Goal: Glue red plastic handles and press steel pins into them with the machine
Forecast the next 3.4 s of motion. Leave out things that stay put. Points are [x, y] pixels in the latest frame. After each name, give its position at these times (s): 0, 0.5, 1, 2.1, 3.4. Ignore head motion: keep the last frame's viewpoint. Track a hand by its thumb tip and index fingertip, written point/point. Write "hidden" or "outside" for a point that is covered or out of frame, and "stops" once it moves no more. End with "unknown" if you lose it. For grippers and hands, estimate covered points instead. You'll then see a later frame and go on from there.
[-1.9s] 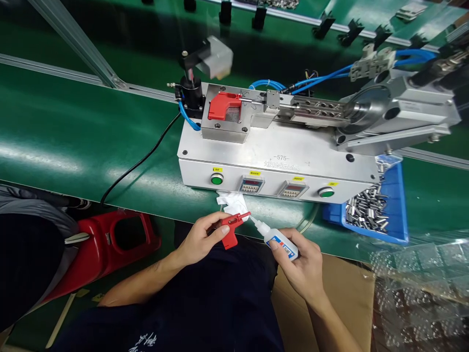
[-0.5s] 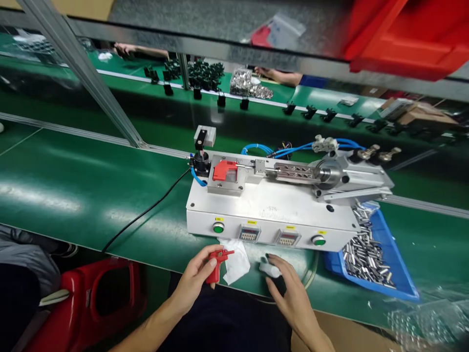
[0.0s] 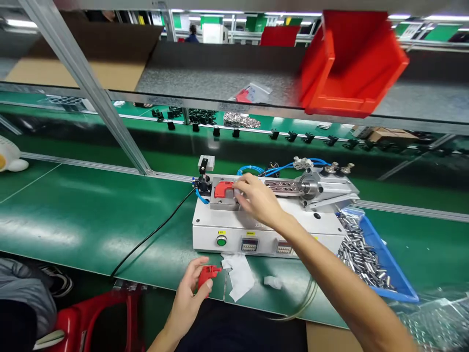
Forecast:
red plastic handle: [207, 275] [198, 289] [202, 292] [233, 188] [224, 191]
red plastic handle with steel pin: [223, 189] [252, 219] [264, 223] stops
steel pin: hidden hidden [347, 232] [242, 184] [244, 188]
left hand: [210, 274]/[206, 260] [206, 289]/[198, 275] [212, 294]/[202, 278] [226, 187]/[226, 184] [223, 243]/[225, 240]
right hand: [241, 194]/[234, 192] [258, 215]/[258, 215] [354, 241]/[344, 241] [247, 183]/[245, 186] [320, 247]/[321, 254]

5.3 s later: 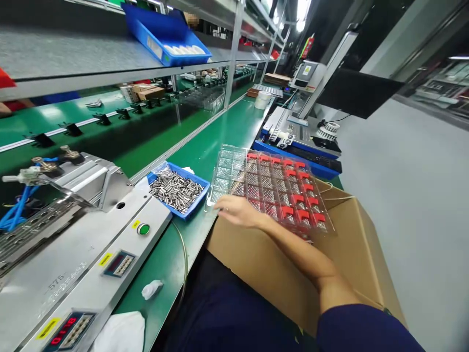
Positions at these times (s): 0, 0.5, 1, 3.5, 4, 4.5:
clear plastic tray: [267, 188] [277, 196] [284, 201] hidden [289, 156] [281, 115]
bunch of red plastic handles: [297, 188] [307, 199] [314, 206] hidden [289, 177] [271, 156]

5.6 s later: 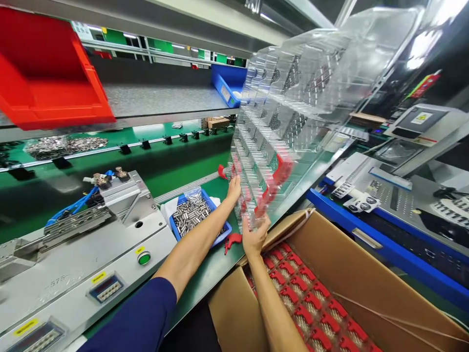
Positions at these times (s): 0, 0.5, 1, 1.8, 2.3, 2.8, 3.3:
clear plastic tray: [300, 122] [283, 111] [293, 106] [298, 115] [330, 150] [332, 175] [333, 194]
bunch of red plastic handles: [267, 191] [257, 180] [231, 197] [227, 199] [227, 199] [230, 200] [229, 209]
right hand: [243, 216]/[260, 211] [233, 207]/[240, 206] [241, 206]/[251, 200] [248, 208]/[255, 202] [288, 233]/[296, 229] unknown

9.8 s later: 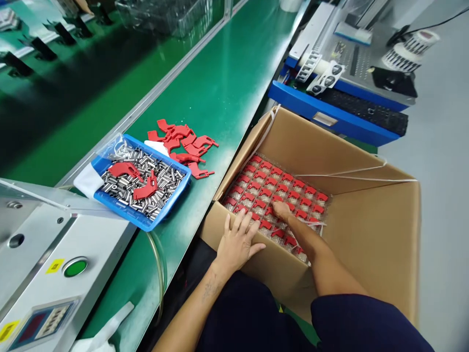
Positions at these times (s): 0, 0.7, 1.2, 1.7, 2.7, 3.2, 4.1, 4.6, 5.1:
clear tray full of red handles: hidden [276, 208] [281, 208] [280, 205] [281, 206] [289, 211] [312, 215] [323, 210] [324, 256]
left hand: [262, 243]/[257, 222] [261, 244]/[255, 223] [263, 244]/[255, 223] [262, 243]/[254, 223] [264, 242]/[255, 222] [260, 245]/[255, 226] [247, 248]/[245, 228] [243, 249]/[242, 229] [187, 230]/[216, 210]

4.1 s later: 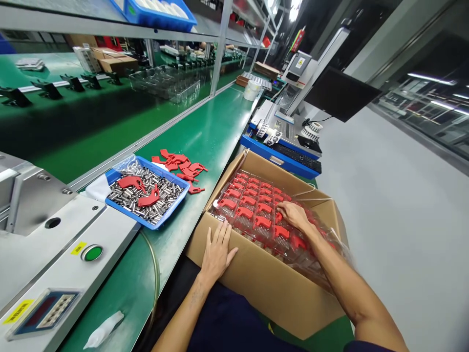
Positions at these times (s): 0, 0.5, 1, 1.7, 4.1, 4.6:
clear tray full of red handles: [275, 217] [280, 211] [280, 227] [269, 266] [273, 219] [255, 209]
left hand: [233, 243]/[231, 223] [231, 240]/[229, 223] [198, 213]/[212, 206] [188, 283]/[189, 248] [270, 291]/[261, 287] unknown
right hand: [277, 207]/[275, 210] [286, 199]/[284, 204] [295, 214]/[291, 220] [271, 247]/[267, 250] unknown

